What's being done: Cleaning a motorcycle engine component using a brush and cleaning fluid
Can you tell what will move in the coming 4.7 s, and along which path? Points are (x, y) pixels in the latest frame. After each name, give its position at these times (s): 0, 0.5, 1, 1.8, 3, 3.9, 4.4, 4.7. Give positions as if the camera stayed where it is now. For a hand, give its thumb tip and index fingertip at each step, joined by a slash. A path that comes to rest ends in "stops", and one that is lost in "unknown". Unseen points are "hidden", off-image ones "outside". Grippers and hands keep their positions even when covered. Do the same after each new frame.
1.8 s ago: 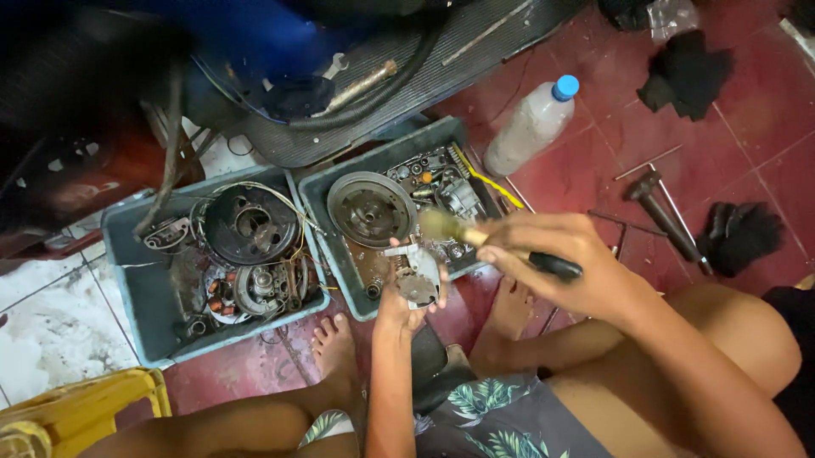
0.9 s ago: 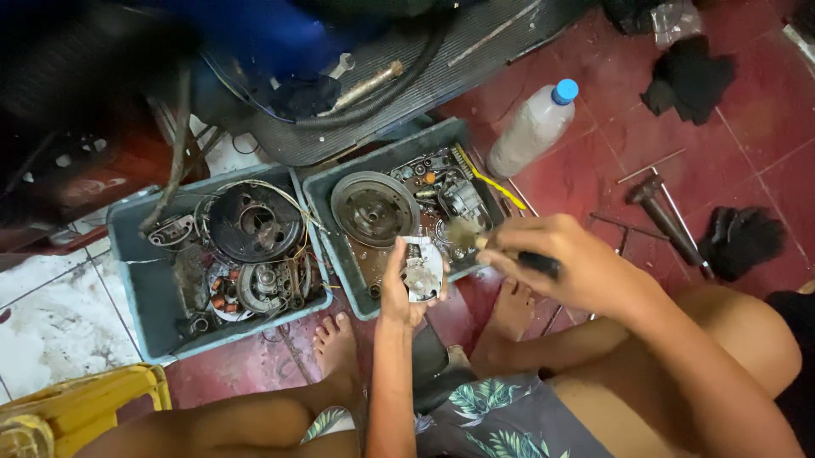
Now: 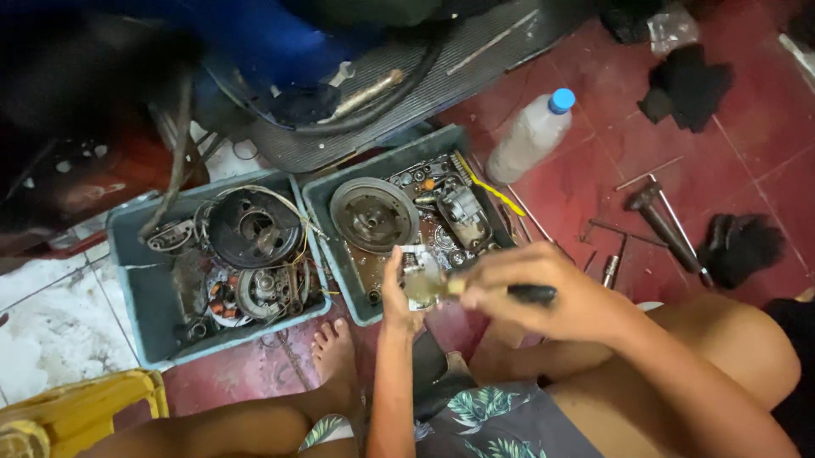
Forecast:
paintbrush with black-tipped wooden handle: (481, 290) (481, 284) (495, 280) (489, 279) (477, 267) (471, 292) (469, 293) (475, 291)
left hand: (393, 248)/(431, 257) (386, 252)/(420, 253) (382, 248)/(425, 257) (383, 245)/(421, 251) (377, 242)/(418, 254) (388, 255)/(410, 251) (369, 262)/(394, 251) (379, 261)/(402, 248)
right hand: (462, 298)/(486, 315) (459, 301)/(478, 313) (479, 290)/(491, 295) (470, 291)/(489, 293) (498, 285)/(471, 279) (454, 300)/(466, 313) (453, 299)/(468, 317) (459, 294)/(474, 308)

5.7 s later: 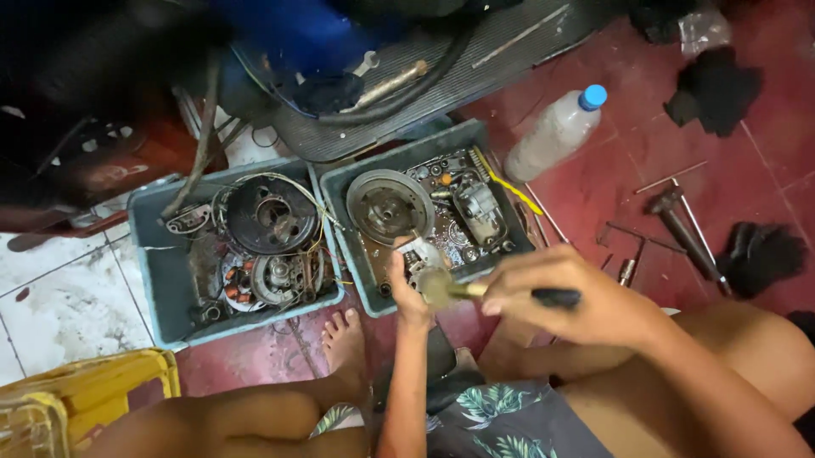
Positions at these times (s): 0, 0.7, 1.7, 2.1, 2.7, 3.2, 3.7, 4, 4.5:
paintbrush with black-tipped wooden handle: (500, 294) (519, 269) (517, 268) (502, 286) (514, 295) (519, 267) (534, 259) (523, 274) (514, 270)
small silver metal engine cover: (424, 267) (424, 270) (426, 275) (429, 274) (430, 277) (431, 279) (428, 284) (427, 284) (436, 280)
left hand: (396, 253)/(419, 241) (390, 255)/(417, 245) (395, 256)/(432, 243) (400, 248)/(435, 246) (399, 249)/(425, 240) (398, 254)/(431, 243) (400, 260)/(445, 255) (394, 248)/(446, 252) (405, 246)/(453, 252)
right hand: (488, 308)/(492, 320) (491, 281)/(503, 291) (494, 283)/(516, 301) (529, 324)/(501, 301) (494, 308)/(513, 312) (509, 280)/(511, 288) (525, 266)/(517, 273) (516, 287)/(511, 285) (508, 278)/(502, 285)

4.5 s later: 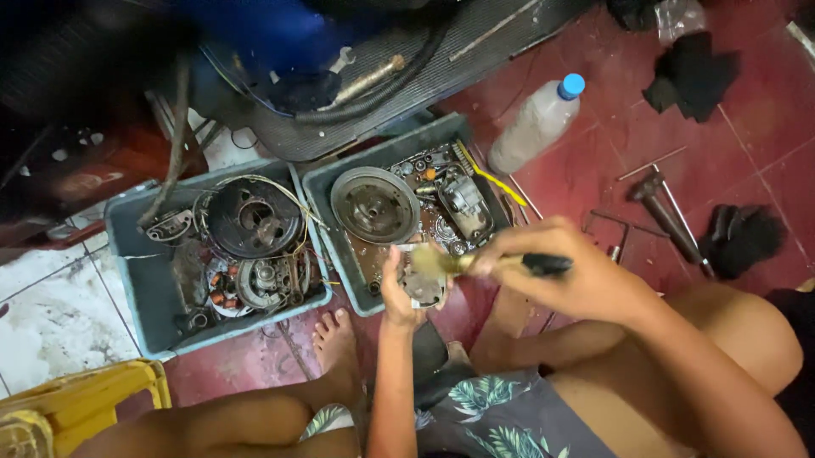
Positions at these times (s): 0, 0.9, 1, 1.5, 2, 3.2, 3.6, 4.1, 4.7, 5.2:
paintbrush with black-tipped wooden handle: (492, 263) (475, 289) (474, 274) (473, 284) (486, 295) (468, 274) (470, 274) (472, 266) (471, 291) (485, 275)
small silver metal engine cover: (422, 276) (420, 270) (415, 268) (411, 263) (413, 267) (408, 266) (415, 265) (408, 263) (408, 265) (412, 277)
left hand: (390, 244)/(438, 248) (387, 248)/(415, 239) (380, 248)/(407, 236) (377, 245)/(414, 235) (378, 246)/(422, 239) (373, 250)/(405, 237) (390, 247)/(409, 235) (382, 243)/(402, 233) (374, 253)/(403, 239) (375, 247)/(433, 247)
right hand: (486, 272)/(480, 279) (456, 297)/(461, 307) (458, 283)/(455, 292) (454, 300)/(480, 307) (545, 281)/(532, 280) (453, 283)/(458, 292) (463, 276)/(466, 288) (469, 278)/(476, 285) (458, 302)/(476, 306) (473, 284)/(492, 298)

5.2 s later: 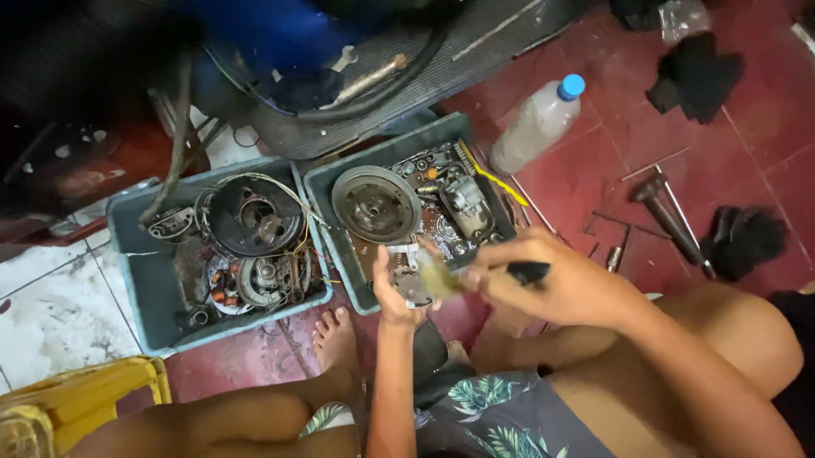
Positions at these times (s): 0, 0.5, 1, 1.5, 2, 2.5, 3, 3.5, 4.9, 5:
paintbrush with black-tipped wooden handle: (484, 275) (467, 278) (464, 281) (451, 299) (446, 303) (445, 298) (457, 289) (454, 292) (448, 282) (451, 284)
small silver metal engine cover: (411, 276) (418, 269) (395, 264) (386, 272) (382, 272) (384, 267) (386, 267) (386, 268) (401, 259) (399, 259)
left hand: (375, 246)/(433, 246) (383, 244)/(423, 238) (349, 266)/(391, 236) (338, 269)/(385, 247) (335, 271)/(377, 250) (347, 256)/(379, 244) (353, 255)/(384, 243) (354, 254)/(386, 242) (384, 240)/(388, 247) (384, 237)/(386, 242)
right hand: (472, 283)/(491, 297) (466, 285)/(457, 284) (453, 290)/(460, 303) (437, 306)/(441, 309) (447, 277)/(454, 285) (440, 304)/(424, 303) (447, 296)/(448, 307) (444, 303)/(450, 302) (437, 290)/(453, 298) (456, 296)/(460, 303)

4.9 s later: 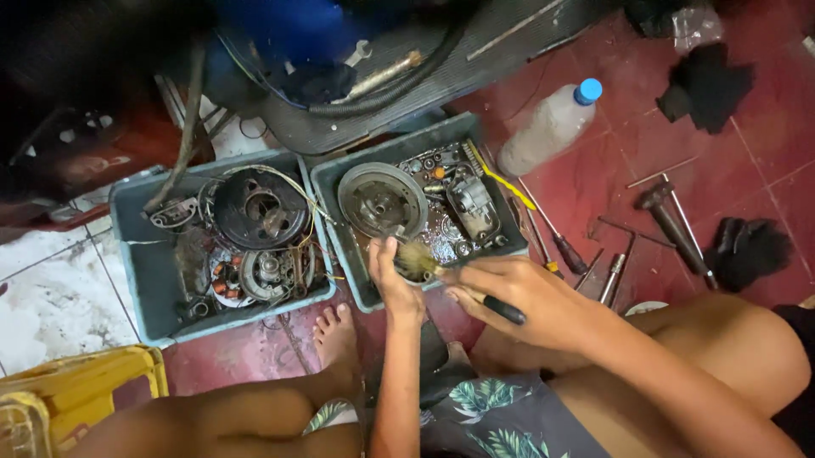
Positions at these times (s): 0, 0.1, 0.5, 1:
right hand: (450, 292)/(466, 300) (466, 297)/(470, 305) (449, 297)/(453, 297) (441, 287)/(452, 291)

